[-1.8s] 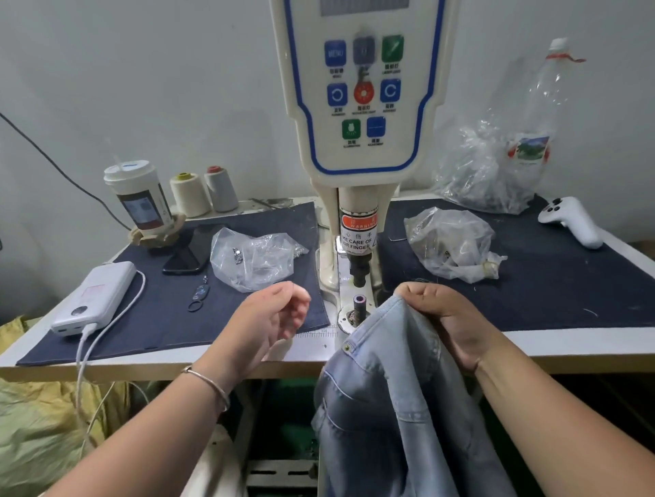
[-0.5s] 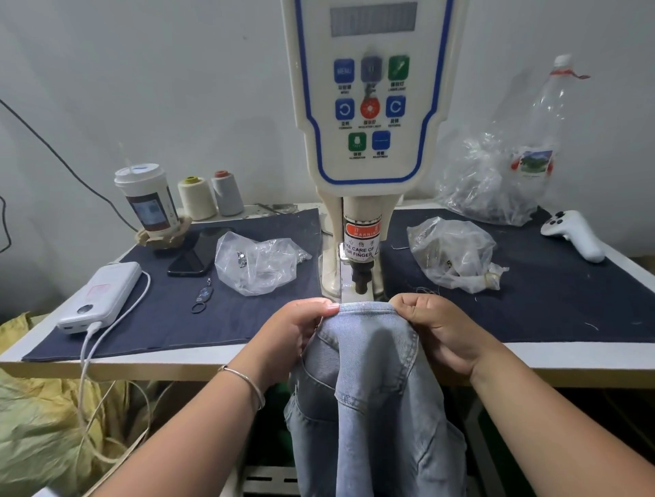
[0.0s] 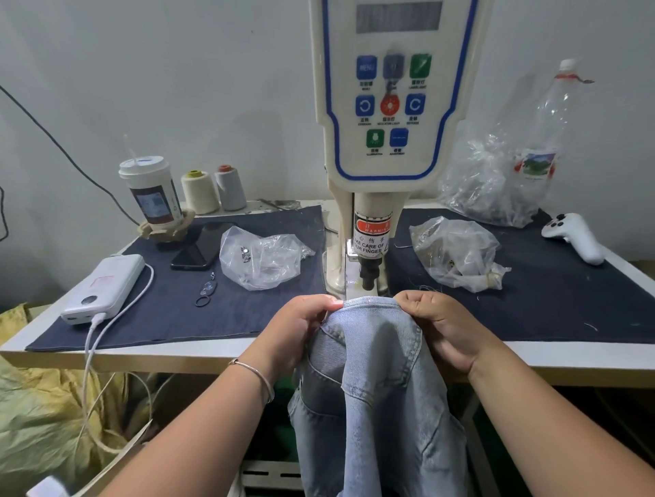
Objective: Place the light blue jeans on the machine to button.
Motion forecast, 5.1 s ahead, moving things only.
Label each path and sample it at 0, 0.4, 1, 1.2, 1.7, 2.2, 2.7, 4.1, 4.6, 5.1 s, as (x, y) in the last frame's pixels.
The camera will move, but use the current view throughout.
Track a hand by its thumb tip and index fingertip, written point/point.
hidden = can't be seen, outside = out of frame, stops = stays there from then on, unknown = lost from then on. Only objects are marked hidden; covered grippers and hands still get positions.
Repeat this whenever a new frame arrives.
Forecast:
light blue jeans: (374, 402) (376, 405) (374, 405) (375, 410) (380, 423) outside outside hidden hidden hidden
left hand: (344, 306)/(345, 320) (340, 309)/(334, 322) (341, 309)/(335, 320) (341, 310)/(336, 322) (349, 330)/(334, 343) (379, 440)/(390, 452) outside unknown
right hand: (392, 302)/(387, 314) (393, 301)/(393, 314) (394, 302)/(396, 313) (394, 302)/(396, 313) (403, 314)/(409, 329) (545, 419)/(546, 440) unknown

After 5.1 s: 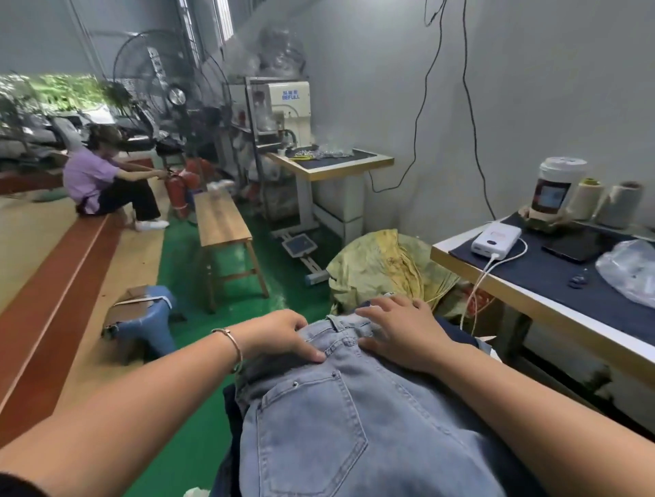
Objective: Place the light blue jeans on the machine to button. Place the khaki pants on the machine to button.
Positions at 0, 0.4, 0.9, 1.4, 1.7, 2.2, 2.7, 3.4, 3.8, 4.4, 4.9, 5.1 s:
light blue jeans: (368, 420) (397, 413) hidden hidden hidden hidden hidden hidden hidden hidden hidden hidden
khaki pants: hidden hidden hidden hidden hidden hidden hidden outside outside outside (648, 387) (653, 387)
left hand: (328, 357)/(312, 347) (407, 314)/(408, 307) unknown
right hand: (353, 338)/(350, 311) (480, 369)/(473, 362) unknown

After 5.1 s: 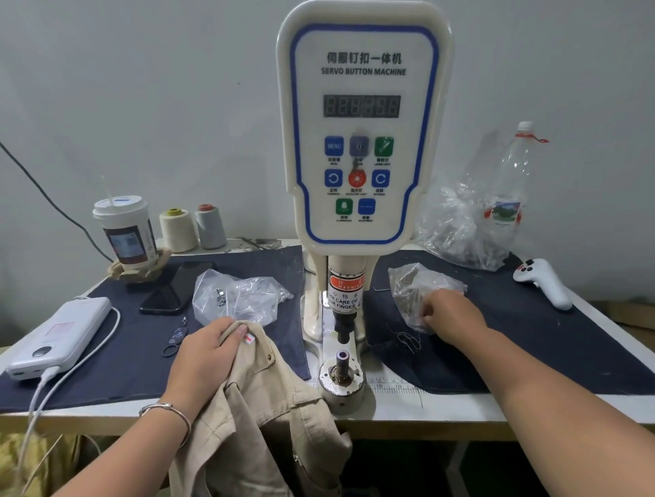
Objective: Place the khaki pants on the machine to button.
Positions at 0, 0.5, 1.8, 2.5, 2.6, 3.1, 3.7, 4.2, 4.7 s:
khaki pants: (261, 425) (258, 425) (259, 440) (253, 434) (242, 436) (244, 422) (231, 425) (228, 433) (249, 451)
left hand: (240, 324)/(236, 345) (239, 324)/(233, 347) (239, 323)/(235, 347) (239, 331)/(225, 354) (237, 336)/(216, 353) (231, 332)/(223, 349) (227, 332)/(220, 349) (225, 333)/(216, 349) (228, 336)/(223, 354)
right hand: (429, 317)/(422, 318) (424, 308)/(423, 311) (341, 342)/(341, 346) (325, 371)/(322, 369) (282, 372)/(276, 364) (231, 295)/(230, 289) (233, 292)/(231, 285) (234, 278)/(229, 271) (265, 370)/(268, 376)

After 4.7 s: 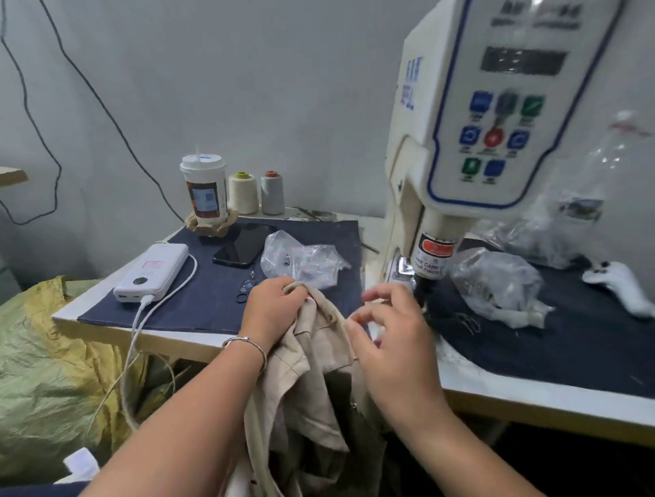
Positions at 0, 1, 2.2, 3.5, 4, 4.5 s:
khaki pants: (312, 395) (315, 388) (319, 392) outside outside outside
left hand: (297, 291)/(293, 306) (300, 288)/(301, 300) (301, 286)/(296, 302) (467, 400)/(473, 375) (484, 447)/(498, 434) (449, 461)/(437, 423)
right hand: (347, 320)/(349, 326) (490, 345)/(494, 342) (410, 318)/(414, 314) (463, 392)/(462, 370) (477, 428)/(487, 416) (499, 423)/(517, 445)

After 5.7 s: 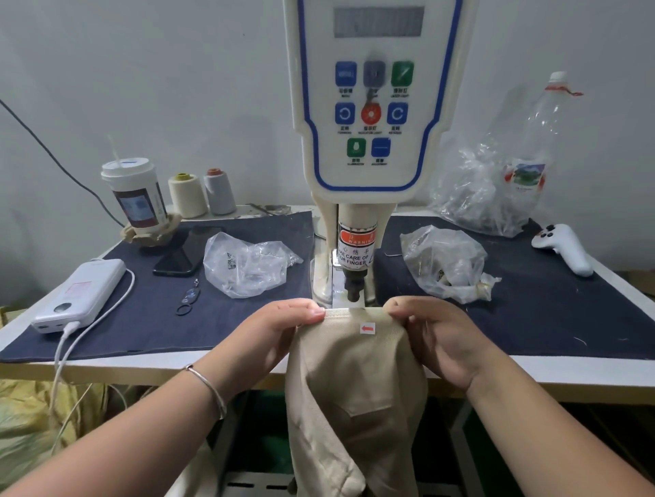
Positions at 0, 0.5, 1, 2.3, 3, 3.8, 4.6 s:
khaki pants: (353, 400) (354, 400) (354, 402) (351, 407) (362, 490) outside outside
left hand: (329, 313)/(316, 329) (327, 316)/(321, 329) (323, 316)/(310, 331) (325, 321)/(310, 333) (324, 370)/(327, 392) (257, 401)/(242, 377) (325, 373)/(330, 357)
right hand: (387, 311)/(395, 324) (386, 316)/(386, 320) (386, 317)/(391, 326) (389, 318)/(396, 327) (360, 371)/(369, 384) (365, 448)/(342, 425) (359, 391)/(357, 366)

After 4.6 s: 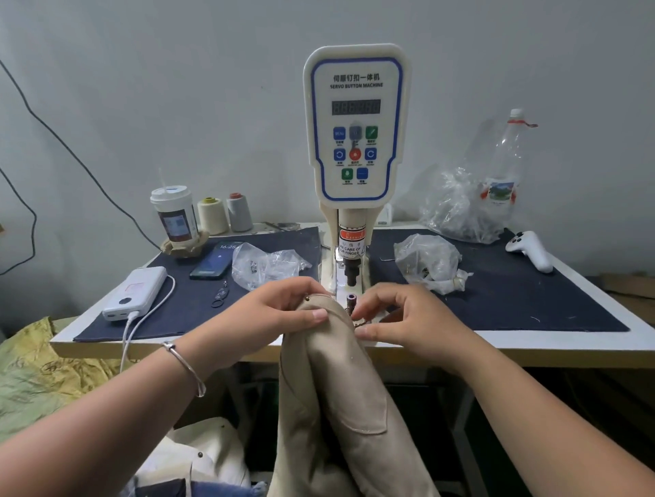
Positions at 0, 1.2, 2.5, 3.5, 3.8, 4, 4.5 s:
khaki pants: (343, 410) (341, 387) (303, 355) (305, 359) stops
small metal rivet: hidden hidden hidden (409, 275) (368, 283) (356, 285) (351, 287)
left hand: (330, 315)/(333, 310) (289, 330)/(304, 334) (300, 291)/(303, 303) stops
right hand: (353, 332)/(352, 317) (346, 313)/(347, 313) (431, 269)/(432, 271) (415, 277)/(408, 275) (371, 286)/(367, 279) (357, 289)/(356, 285) (355, 288)/(352, 282)

